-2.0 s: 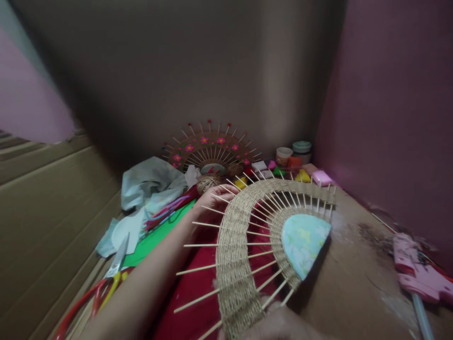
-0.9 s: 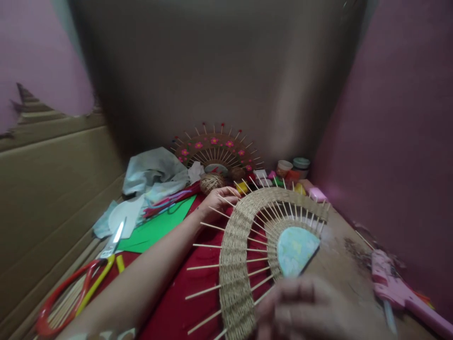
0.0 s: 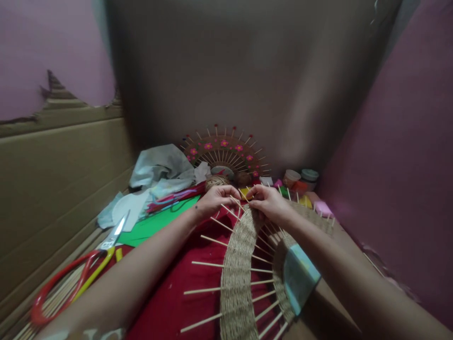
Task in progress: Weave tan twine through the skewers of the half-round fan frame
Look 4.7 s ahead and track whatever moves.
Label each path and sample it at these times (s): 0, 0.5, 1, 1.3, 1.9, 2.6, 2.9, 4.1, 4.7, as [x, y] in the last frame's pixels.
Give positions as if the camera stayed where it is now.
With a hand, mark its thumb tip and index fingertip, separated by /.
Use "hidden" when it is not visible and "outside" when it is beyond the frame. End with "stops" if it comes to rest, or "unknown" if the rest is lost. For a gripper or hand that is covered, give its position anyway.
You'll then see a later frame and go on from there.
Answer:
half-round woven skewer fan frame with blue center: [263, 257] [261, 260] [260, 267] [262, 268] [267, 270] [267, 268] [267, 270] hidden [268, 266]
tan twine strand with small coil: [243, 201] [237, 199] [241, 207] [243, 210] [252, 207] [250, 209] [246, 209] [245, 204] [246, 204]
left hand: [241, 203]/[240, 200] [238, 192]/[236, 192] [244, 205]/[240, 207] [251, 212]/[247, 212] [255, 218]/[252, 218] [250, 212]/[250, 211] [248, 206]/[245, 210] unknown
right hand: [249, 204]/[246, 199] [247, 208]/[245, 206] [244, 211]/[236, 201] [250, 215]/[239, 214] [263, 205]/[251, 204] [257, 209]/[248, 209] [253, 214]/[246, 214] [251, 199]/[248, 202] [249, 199]/[247, 200]

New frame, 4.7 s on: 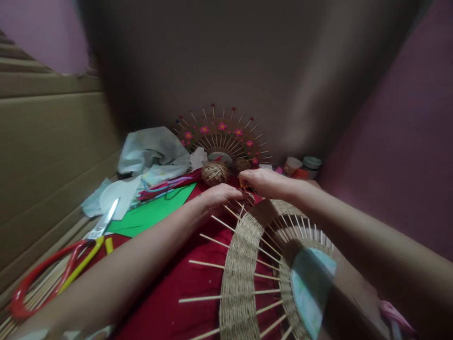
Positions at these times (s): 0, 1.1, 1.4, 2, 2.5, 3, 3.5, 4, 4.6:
half-round woven skewer fan frame with blue center: [268, 256] [269, 258] [269, 258] [268, 256] [257, 251] [237, 250] [256, 261] [258, 262] [262, 267]
tan twine strand with small coil: [245, 192] [254, 201] [256, 200] [258, 197] [251, 197] [241, 193] [259, 195] [264, 193] [268, 196]
left hand: [249, 198]/[251, 200] [251, 201]/[254, 205] [251, 199]/[257, 201] [250, 201]/[255, 199] [240, 201]/[242, 197] [234, 186]/[241, 178] [259, 210]/[260, 209] [260, 201]/[259, 208] [265, 204]/[264, 213]
right hand: [248, 187]/[246, 188] [267, 201]/[263, 203] [266, 205]/[267, 204] [269, 204]/[271, 204] [265, 199]/[263, 201] [245, 202]/[246, 200] [262, 198]/[267, 198] [273, 188]/[273, 189] [276, 190]/[272, 190]

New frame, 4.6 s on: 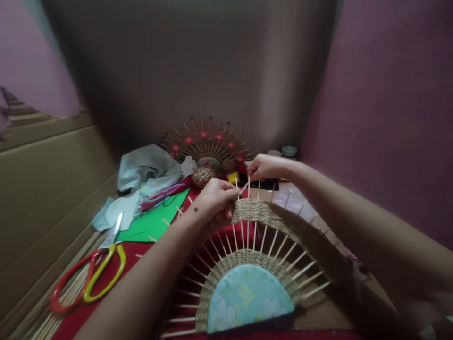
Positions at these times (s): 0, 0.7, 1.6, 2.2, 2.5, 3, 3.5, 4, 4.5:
half-round woven skewer fan frame with blue center: [244, 243] [241, 241] [235, 241] [224, 233] [223, 235] [224, 237] [222, 240] [220, 246] [216, 241]
tan twine strand with small coil: [245, 186] [260, 186] [264, 187] [253, 199] [239, 195] [249, 200] [258, 203] [266, 192] [272, 191]
left hand: [241, 193]/[243, 200] [238, 193]/[238, 201] [238, 193]/[235, 200] [225, 193]/[222, 199] [225, 202]/[225, 196] [238, 200]/[240, 197] [255, 210]/[254, 208] [255, 207]/[251, 211] [245, 199]/[243, 205]
right hand: [253, 180]/[250, 182] [268, 191]/[267, 193] [276, 192]/[272, 194] [257, 200]/[260, 208] [258, 206]/[259, 212] [263, 209]/[263, 215] [267, 207]/[264, 209] [277, 191]/[271, 194] [290, 160]/[285, 159]

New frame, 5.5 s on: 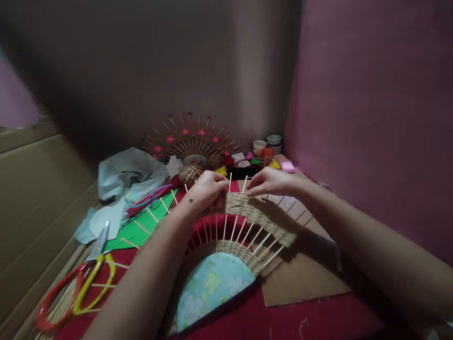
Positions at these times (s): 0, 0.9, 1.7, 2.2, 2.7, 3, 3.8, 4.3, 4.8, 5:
tan twine strand with small coil: [248, 191] [250, 187] [261, 180] [261, 180] [262, 180] [263, 181] stops
left hand: [231, 184]/[231, 193] [237, 195]/[242, 184] [230, 192]/[237, 183] [231, 183]/[234, 175] [256, 197]/[255, 198] [252, 196]/[250, 198] [250, 194]/[249, 198] [251, 193]/[250, 196] [249, 192]/[249, 196] [244, 190]/[244, 193]
right hand: [248, 195]/[248, 195] [253, 186]/[249, 187] [263, 198]/[260, 199] [263, 200]/[261, 200] [263, 199]/[259, 200] [266, 187]/[267, 191] [275, 185]/[274, 184] [278, 188]/[281, 189] [285, 200]/[281, 199] [280, 200]/[276, 203]

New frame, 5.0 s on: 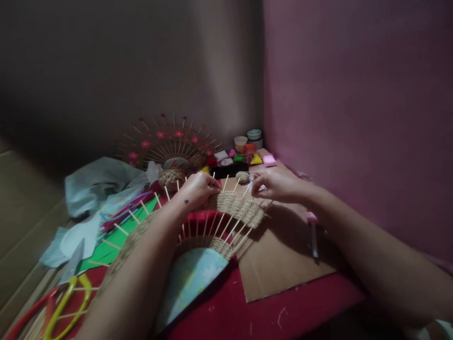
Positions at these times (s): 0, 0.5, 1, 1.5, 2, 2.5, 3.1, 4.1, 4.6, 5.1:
half-round woven skewer fan frame with blue center: [177, 236] [177, 234] [179, 231] [175, 229] [170, 225] [161, 224] [158, 228] [162, 222] [161, 176] [161, 183]
tan twine strand with small coil: [243, 178] [242, 177] [243, 177] [245, 177] [246, 177] [251, 180] stops
left hand: [222, 190]/[223, 193] [218, 189]/[219, 191] [215, 186]/[217, 188] [208, 185]/[210, 186] [203, 181]/[205, 183] [197, 175]/[198, 179] [198, 178]/[201, 179] [181, 260]/[188, 254] [170, 214]/[166, 213] [173, 219]/[170, 217]
right hand: [258, 196]/[253, 199] [260, 193]/[259, 195] [261, 187]/[260, 189] [262, 185]/[261, 185] [255, 192]/[252, 184] [240, 188]/[257, 191] [240, 193]/[245, 196] [248, 185]/[252, 186] [244, 182]/[247, 182] [241, 186]/[243, 191]

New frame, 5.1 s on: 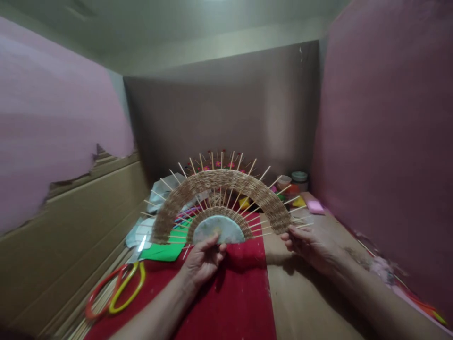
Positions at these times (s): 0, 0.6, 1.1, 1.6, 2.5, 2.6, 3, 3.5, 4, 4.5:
half-round woven skewer fan frame with blue center: [218, 203] [216, 203] [216, 203] [215, 204] [215, 208] [215, 209] [218, 214] [222, 217] stops
tan twine strand with small coil: [298, 223] [296, 223] [296, 224] [294, 226] [293, 224] [294, 223] [297, 224] [306, 224] stops
right hand: [287, 226]/[288, 233] [289, 228]/[298, 236] [288, 230]/[301, 237] [287, 232]/[303, 241] [285, 233]/[299, 243] [284, 231]/[298, 243] [281, 232]/[291, 246] [279, 242]/[283, 258] [280, 246]/[282, 252] [296, 247]/[304, 244]

